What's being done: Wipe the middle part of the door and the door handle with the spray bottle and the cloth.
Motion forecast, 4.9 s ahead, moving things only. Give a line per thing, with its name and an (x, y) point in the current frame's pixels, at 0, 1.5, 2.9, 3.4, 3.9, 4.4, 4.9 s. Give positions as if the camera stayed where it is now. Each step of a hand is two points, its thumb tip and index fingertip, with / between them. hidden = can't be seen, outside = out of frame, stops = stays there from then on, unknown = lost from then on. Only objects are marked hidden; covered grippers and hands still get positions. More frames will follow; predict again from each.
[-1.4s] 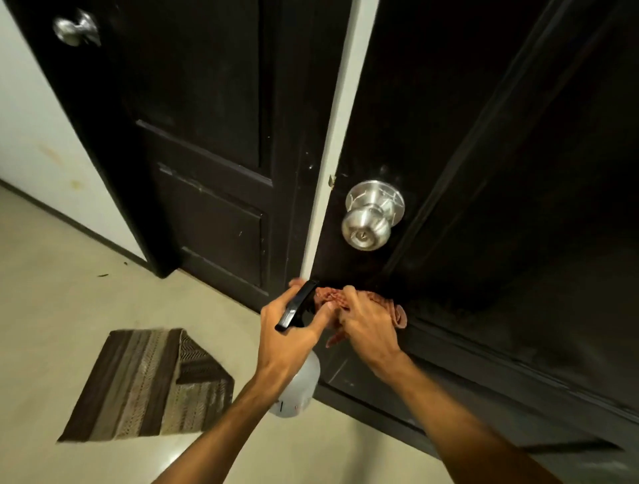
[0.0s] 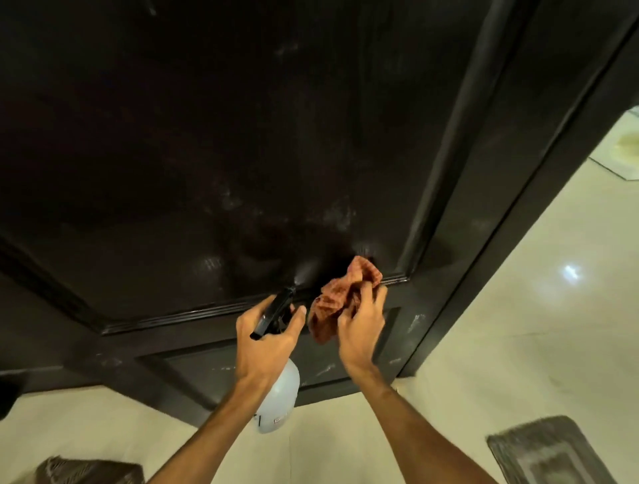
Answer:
translucent spray bottle with black trigger: (277, 374) (144, 322) outside outside outside outside outside
red-orange checkered cloth: (341, 293) (270, 84) outside outside outside hidden outside
left hand: (303, 306)/(296, 312) (176, 238)/(169, 241) outside outside outside outside outside
right hand: (352, 303)/(354, 280) (311, 106)/(300, 83) outside outside outside unknown

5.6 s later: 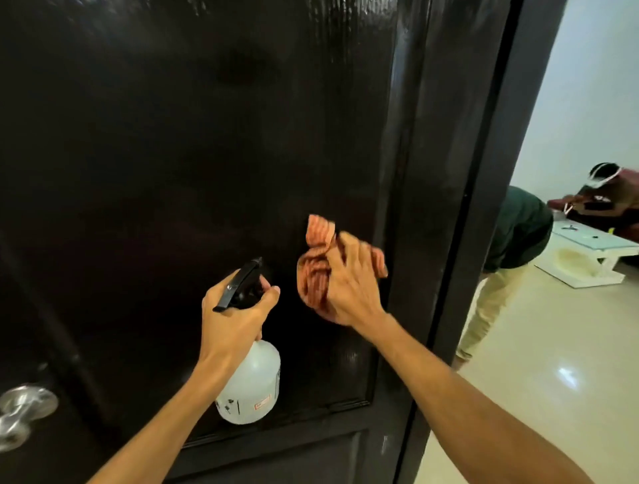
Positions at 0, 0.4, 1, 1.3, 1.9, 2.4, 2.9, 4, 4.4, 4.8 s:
translucent spray bottle with black trigger: (249, 357) (302, 353) (338, 397) (340, 419) (317, 468) (322, 477) outside outside outside outside
red-orange checkered cloth: (329, 264) (392, 236) (419, 290) (423, 326) (366, 393) (403, 395) (359, 385) (197, 444) (129, 445) (71, 449)
left hand: (274, 289)/(268, 292) (326, 290)/(321, 293) (360, 341)/(355, 344) (361, 365)/(356, 369) (336, 412)/(331, 416) (342, 422)/(338, 421) (317, 427)/(314, 429) outside outside outside
right hand: (336, 269)/(332, 243) (391, 251)/(392, 210) (405, 296)/(423, 271) (412, 337)/(428, 314) (365, 406)/(361, 379) (398, 402)/(409, 392) (367, 404)/(366, 380) (199, 451)/(196, 440) (130, 448)/(125, 439) (91, 446)/(86, 443)

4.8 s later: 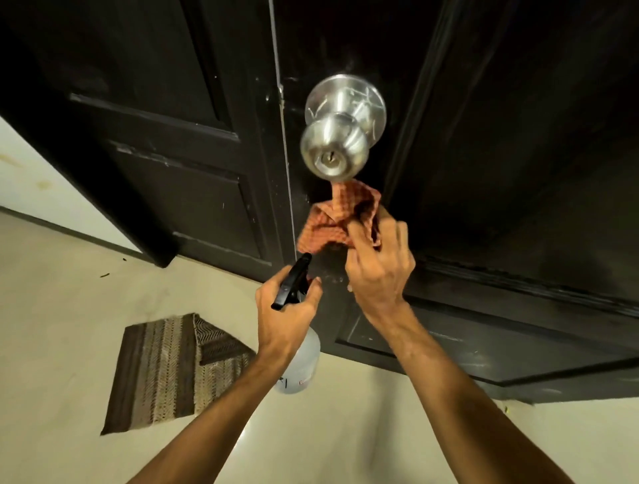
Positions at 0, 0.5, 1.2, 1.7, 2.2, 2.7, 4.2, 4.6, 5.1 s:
translucent spray bottle with black trigger: (301, 342) (285, 353) (402, 380) (505, 403) (518, 397) (556, 405) (362, 355) (317, 358) (307, 368)
red-orange checkered cloth: (341, 217) (338, 285) (455, 312) outside outside outside (411, 280) (342, 265) (325, 264)
left hand: (317, 276)/(309, 271) (304, 292)/(293, 287) (429, 326)/(426, 336) (552, 358)/(546, 363) (559, 351)/(556, 357) (602, 360)/(600, 366) (381, 301)/(383, 304) (331, 302)/(329, 304) (315, 317)/(312, 329)
right hand: (368, 223)/(356, 217) (338, 306)/(326, 290) (457, 314)/(453, 299) outside outside outside (431, 282)/(426, 262) (347, 271)/(352, 259) (336, 281)/(326, 257)

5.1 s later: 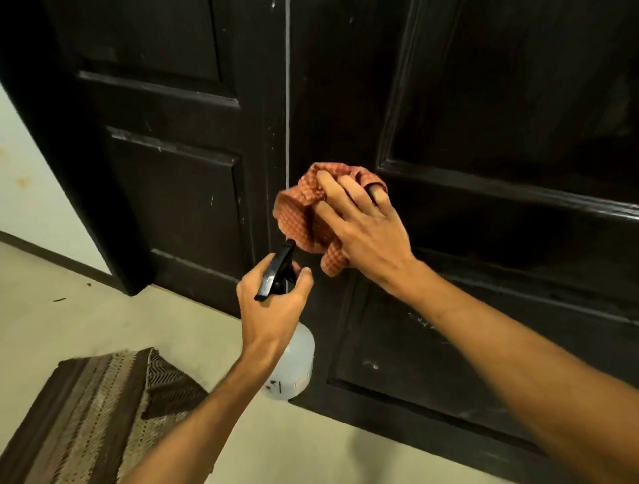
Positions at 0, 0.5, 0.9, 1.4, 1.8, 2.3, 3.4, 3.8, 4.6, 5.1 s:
translucent spray bottle with black trigger: (289, 341) (303, 364) (396, 373) (580, 403) outside outside outside outside (494, 367) (348, 348)
red-orange checkered cloth: (324, 210) (342, 248) (579, 234) outside outside outside outside outside outside (523, 252)
left hand: (307, 268)/(301, 277) (324, 286)/(323, 297) (440, 297)/(433, 301) outside outside outside outside outside (556, 301)/(541, 304) (380, 282)/(373, 291)
right hand: (337, 237)/(326, 198) (352, 268)/(333, 237) (577, 263)/(590, 209) outside outside outside outside outside outside (492, 266)/(497, 226)

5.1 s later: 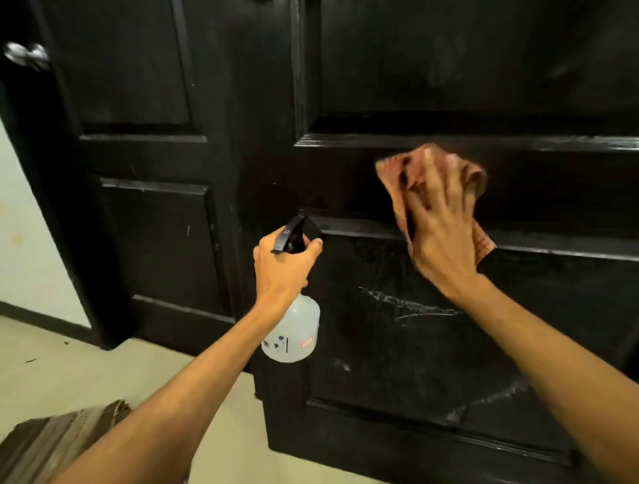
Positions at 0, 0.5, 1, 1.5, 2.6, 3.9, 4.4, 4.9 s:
translucent spray bottle with black trigger: (292, 307) (221, 316) (230, 338) (326, 356) (546, 383) outside (586, 419) (486, 405)
red-orange checkered cloth: (431, 195) (281, 225) (294, 238) (399, 276) outside outside (635, 364) (591, 305)
left hand: (315, 239)/(310, 249) (246, 245)/(237, 252) (253, 266)/(245, 270) (354, 287)/(348, 292) (592, 322)/(585, 330) outside (634, 351)/(607, 351) (522, 338)/(502, 336)
right hand: (411, 213)/(405, 177) (295, 235)/(265, 211) (312, 255)/(294, 229) (414, 287)/(392, 259) outside outside (637, 375)/outside (602, 328)/(598, 289)

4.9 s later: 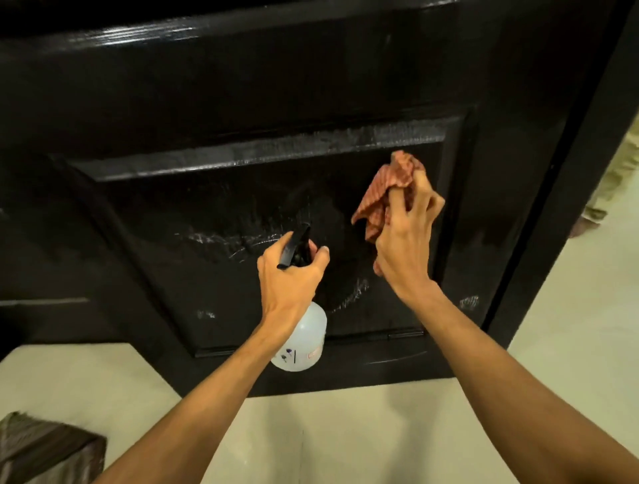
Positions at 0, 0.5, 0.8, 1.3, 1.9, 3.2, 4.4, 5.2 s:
translucent spray bottle with black trigger: (299, 316) (226, 338) (183, 344) (108, 359) (34, 394) (108, 314) (336, 260) (376, 320)
red-orange checkered cloth: (389, 198) (299, 200) (256, 212) (183, 249) (78, 256) (188, 194) (418, 166) (460, 242)
left hand: (325, 245)/(316, 248) (243, 268)/(237, 268) (201, 272)/(197, 275) (119, 284)/(112, 296) (39, 318)/(33, 326) (126, 240)/(116, 249) (377, 182)/(370, 194) (422, 264)/(414, 269)
right hand: (400, 217)/(393, 179) (288, 214)/(298, 183) (252, 239)/(236, 197) (201, 269)/(169, 242) (99, 274)/(55, 253) (207, 201)/(193, 179) (420, 176)/(426, 139) (467, 253)/(476, 226)

